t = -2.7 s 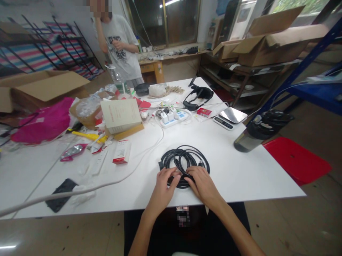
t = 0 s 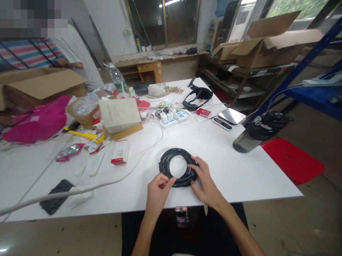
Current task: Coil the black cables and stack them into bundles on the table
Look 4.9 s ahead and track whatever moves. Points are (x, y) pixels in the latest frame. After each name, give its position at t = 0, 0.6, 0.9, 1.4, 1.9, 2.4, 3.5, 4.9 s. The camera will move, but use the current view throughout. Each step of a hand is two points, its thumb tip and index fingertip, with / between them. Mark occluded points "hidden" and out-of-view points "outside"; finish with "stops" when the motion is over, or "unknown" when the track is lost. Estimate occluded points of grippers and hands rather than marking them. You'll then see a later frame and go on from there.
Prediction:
bundle of coiled black cables: (178, 167) (183, 154) (184, 150) (183, 152) (183, 152) (183, 151) (183, 151) (191, 132)
left hand: (174, 177)/(168, 186) (172, 155)/(170, 140) (175, 146)/(177, 135) (174, 146)/(177, 139) (173, 145)/(176, 138) (173, 144)/(175, 137) (177, 145)/(175, 133) (165, 133)/(156, 125)
right hand: (192, 180)/(188, 167) (188, 146)/(188, 139) (189, 132)/(188, 130) (193, 130)/(192, 129) (195, 130)/(192, 130) (200, 125)/(201, 133) (198, 126)/(207, 135) (183, 143)/(193, 137)

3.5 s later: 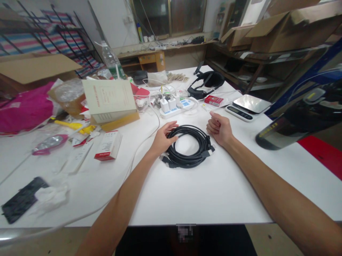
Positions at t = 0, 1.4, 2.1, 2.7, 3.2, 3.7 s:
bundle of coiled black cables: (188, 146) (198, 121) (203, 124) (211, 119) (213, 122) (213, 122)
short black HDMI cable: hidden hidden hidden hidden (221, 100) (165, 68)
left hand: (180, 138)/(178, 123) (164, 123)/(153, 114) (165, 124)/(158, 115) (166, 125)/(161, 117) (164, 125)/(162, 118) (163, 120)/(164, 119)
right hand: (210, 112)/(220, 125) (188, 135)/(200, 129) (188, 137)/(203, 134) (195, 125)/(207, 129) (226, 90)/(222, 104) (166, 42)/(172, 73)

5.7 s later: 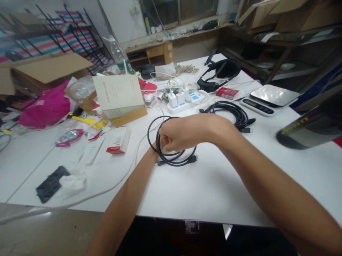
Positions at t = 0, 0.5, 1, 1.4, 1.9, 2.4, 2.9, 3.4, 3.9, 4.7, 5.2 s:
short black HDMI cable: (172, 142) (175, 149) (175, 151) (183, 142) (183, 139) (185, 142) (183, 141) (181, 138) (186, 137) (182, 141) (186, 153)
right hand: (165, 152)/(174, 148) (150, 145)/(153, 136) (160, 169)/(165, 155) (169, 157)/(178, 155) (171, 157)/(187, 156) (173, 153)/(188, 156) (175, 169)/(189, 157) (172, 161)/(179, 153) (171, 157)/(178, 149) (170, 166)/(177, 155) (189, 121)/(194, 130)

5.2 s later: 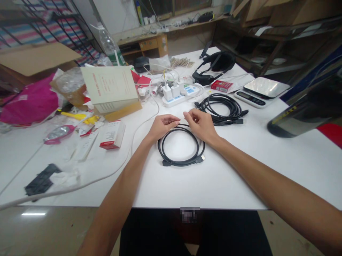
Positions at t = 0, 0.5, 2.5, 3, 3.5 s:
short black HDMI cable: (181, 145) (182, 153) stops
left hand: (181, 124)/(180, 121) (178, 116)/(179, 117) (173, 114)/(175, 115) (175, 115)/(179, 114) (182, 119)/(183, 120)

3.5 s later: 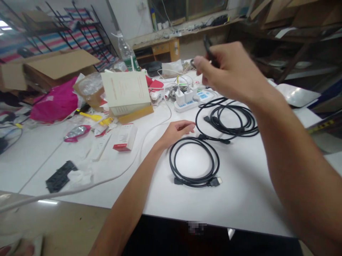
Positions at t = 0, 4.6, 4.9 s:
black HDMI cable: (211, 103) (229, 64) (224, 70)
left hand: (196, 126)/(196, 126) (186, 116)/(189, 117) (186, 116)/(188, 118)
right hand: (197, 61)/(203, 77) outside (235, 25)/(240, 43)

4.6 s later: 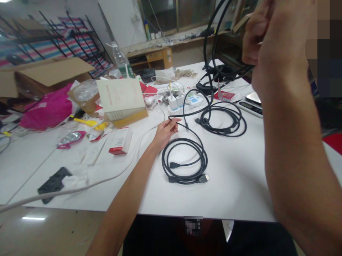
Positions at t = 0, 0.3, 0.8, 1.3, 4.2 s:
black HDMI cable: (208, 75) (206, 80) (186, 127) (189, 90) (184, 139)
left hand: (177, 119)/(181, 120) (177, 119)/(180, 121) (177, 121)/(178, 120) (169, 114)/(178, 120) (173, 128)/(181, 120)
right hand: outside/(268, 4) (209, 46)/(214, 60) (176, 118)/(189, 123) (198, 46)/(199, 65) unknown

